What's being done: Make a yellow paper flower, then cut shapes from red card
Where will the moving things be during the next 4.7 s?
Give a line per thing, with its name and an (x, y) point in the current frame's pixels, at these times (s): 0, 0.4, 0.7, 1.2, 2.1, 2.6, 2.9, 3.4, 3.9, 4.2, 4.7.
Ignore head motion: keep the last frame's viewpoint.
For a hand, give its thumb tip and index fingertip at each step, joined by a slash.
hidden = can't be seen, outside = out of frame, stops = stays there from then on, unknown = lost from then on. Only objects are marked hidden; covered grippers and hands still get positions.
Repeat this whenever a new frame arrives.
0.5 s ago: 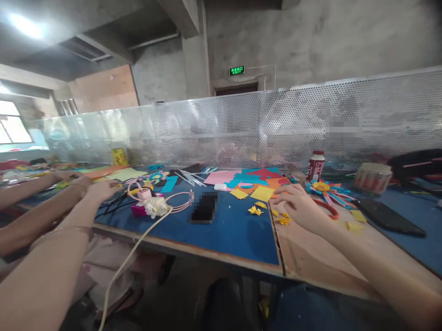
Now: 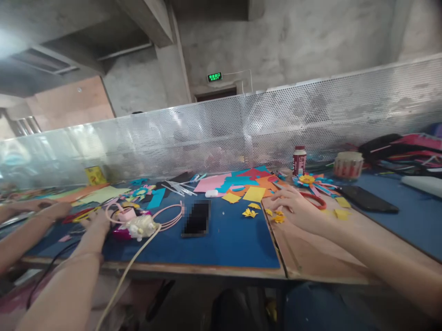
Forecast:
yellow hot glue gun: (93, 215) (190, 159) (231, 135) (303, 189) (298, 213) (299, 212) (299, 213) (299, 214) (300, 215) (300, 217) (285, 226)
folded yellow paper petal: (249, 214) (249, 214) (249, 214) (249, 214) (254, 199) stops
right hand: (286, 205)/(275, 213) (288, 203)/(275, 202) (265, 170)/(252, 177) (294, 199)/(291, 200) (291, 222)/(294, 240) (292, 222)/(295, 241) (292, 223)/(296, 242) (290, 222)/(296, 237) (290, 223)/(296, 237) (290, 225)/(293, 237) (289, 238)/(292, 238)

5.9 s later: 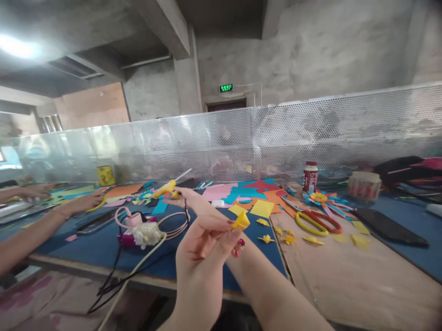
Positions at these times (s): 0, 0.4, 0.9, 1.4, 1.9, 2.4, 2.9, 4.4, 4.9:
yellow hot glue gun: (193, 205) (156, 206) stops
folded yellow paper petal: (240, 221) (240, 187) (253, 187) (257, 199) (265, 202) (269, 203) stops
folded yellow paper petal: (267, 239) (267, 239) (265, 238) (266, 240) (274, 214) (275, 208) stops
left hand: (235, 229)/(230, 230) (237, 196)/(234, 193) (255, 191)/(251, 190) (258, 200)/(254, 200) (264, 205)/(260, 204) (268, 207)/(263, 202) (270, 207)/(266, 204) stops

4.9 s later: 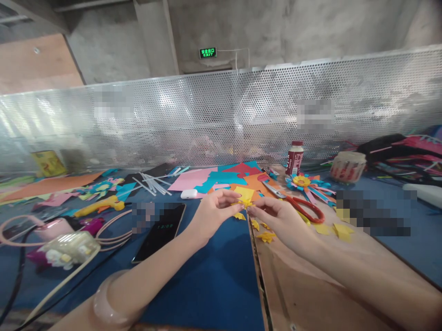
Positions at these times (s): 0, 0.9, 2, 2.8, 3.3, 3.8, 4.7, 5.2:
yellow hot glue gun: (102, 205) (102, 205) (102, 205) hidden hidden hidden (280, 173) (275, 185)
folded yellow paper petal: (244, 203) (246, 205) (250, 208) (227, 241) (226, 239) (230, 239) (229, 237) (239, 225)
folded yellow paper petal: (249, 206) (252, 207) (256, 210) (231, 233) (233, 237) (239, 242) (241, 242) (243, 229)
right hand: (251, 208)/(248, 214) (252, 212)/(250, 210) (256, 213)/(256, 216) (234, 237)/(234, 238) (235, 244)/(233, 234) (243, 182)/(238, 194) (275, 199)/(270, 200) (273, 215)/(262, 214)

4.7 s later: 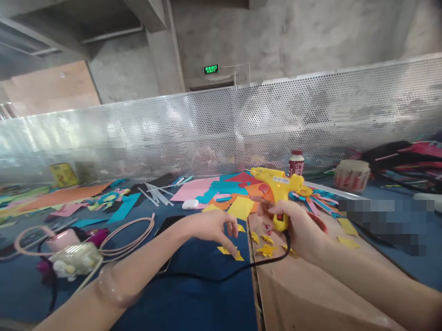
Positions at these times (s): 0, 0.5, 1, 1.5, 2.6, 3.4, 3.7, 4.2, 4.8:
yellow hot glue gun: (278, 185) (271, 197) (268, 210) (270, 214) (269, 223) (271, 225) (271, 226) (263, 238) (228, 192)
folded yellow paper petal: (226, 250) (236, 238) (227, 210) (221, 196) (216, 202) (214, 202) (214, 203) (217, 201) (193, 209)
folded yellow paper petal: (238, 256) (240, 242) (231, 211) (224, 196) (220, 204) (218, 204) (218, 204) (221, 201) (203, 206)
left hand: (237, 257)/(236, 239) (238, 252)/(233, 236) (233, 217)/(228, 211) (223, 201)/(217, 200) (221, 206)/(219, 202) (219, 208)/(220, 204) (219, 208)/(221, 203) (217, 206)/(219, 202) (207, 212)/(205, 208)
right hand: (270, 212)/(265, 213) (269, 228)/(258, 227) (265, 232)/(255, 227) (265, 229)/(260, 234) (261, 240)/(265, 244) (263, 245)/(264, 249) (266, 242)/(257, 241) (263, 250)/(254, 244) (229, 202)/(231, 207)

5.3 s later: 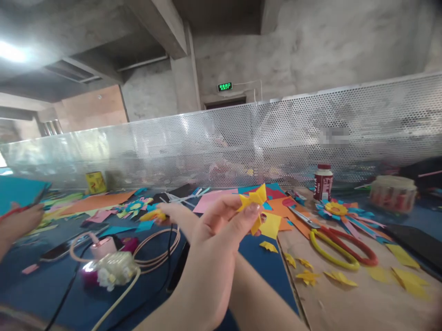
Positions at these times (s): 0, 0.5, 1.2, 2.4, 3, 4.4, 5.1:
yellow hot glue gun: (197, 217) (141, 226) stops
folded yellow paper petal: (253, 204) (238, 186) (260, 224) (280, 243) (274, 217) (276, 218) (276, 223)
folded yellow paper petal: (259, 195) (242, 179) (263, 221) (285, 238) (281, 217) (282, 219) (281, 224)
folded yellow paper petal: (269, 246) (269, 246) (276, 234) (288, 238) (295, 213) (293, 221) (290, 224)
left hand: (249, 203)/(254, 199) (241, 185)/(241, 186) (263, 216)/(264, 215) (286, 239)/(284, 238) (275, 220)/(273, 222) (280, 224)/(278, 225) (279, 224)/(277, 225)

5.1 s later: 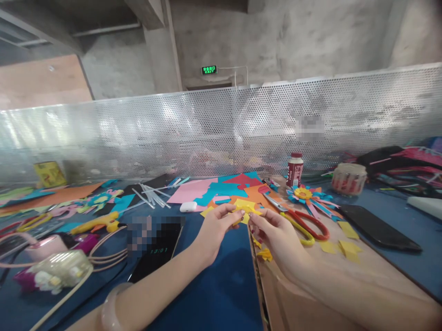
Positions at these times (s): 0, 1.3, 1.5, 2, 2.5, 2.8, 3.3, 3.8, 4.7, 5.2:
yellow hot glue gun: (99, 223) (99, 223) (99, 223) (99, 223) (99, 223) (99, 223) (99, 223) (99, 223) (99, 223) (77, 231)
folded yellow paper petal: (241, 211) (241, 212) (242, 212) (243, 213) (241, 214) (242, 217) (230, 221) (230, 228) (223, 234) (223, 231)
folded yellow paper petal: (246, 212) (247, 212) (246, 213) (248, 212) (246, 215) (246, 219) (233, 214) (231, 220) (224, 227) (223, 226)
folded yellow paper petal: (253, 211) (254, 215) (254, 215) (256, 214) (253, 216) (251, 219) (236, 210) (233, 214) (228, 222) (228, 224)
folded yellow paper petal: (257, 243) (257, 243) (257, 243) (257, 243) (257, 243) (257, 243) (257, 243) (254, 234) (245, 245) (244, 246)
left hand: (243, 212)/(243, 214) (244, 214)/(243, 215) (244, 214)/(244, 216) (245, 212)/(246, 212) (246, 217)/(245, 220) (244, 217)/(243, 221) (236, 211)/(234, 214) (237, 220)/(234, 214) (227, 216)/(222, 221) (119, 228)/(116, 231)
right hand: (251, 214)/(254, 224) (250, 215)/(253, 219) (250, 216)/(252, 219) (253, 216)/(256, 221) (251, 217)/(252, 222) (250, 219)/(251, 227) (254, 223)/(253, 231) (261, 238)/(253, 237) (242, 244)/(240, 240) (246, 236)/(239, 238)

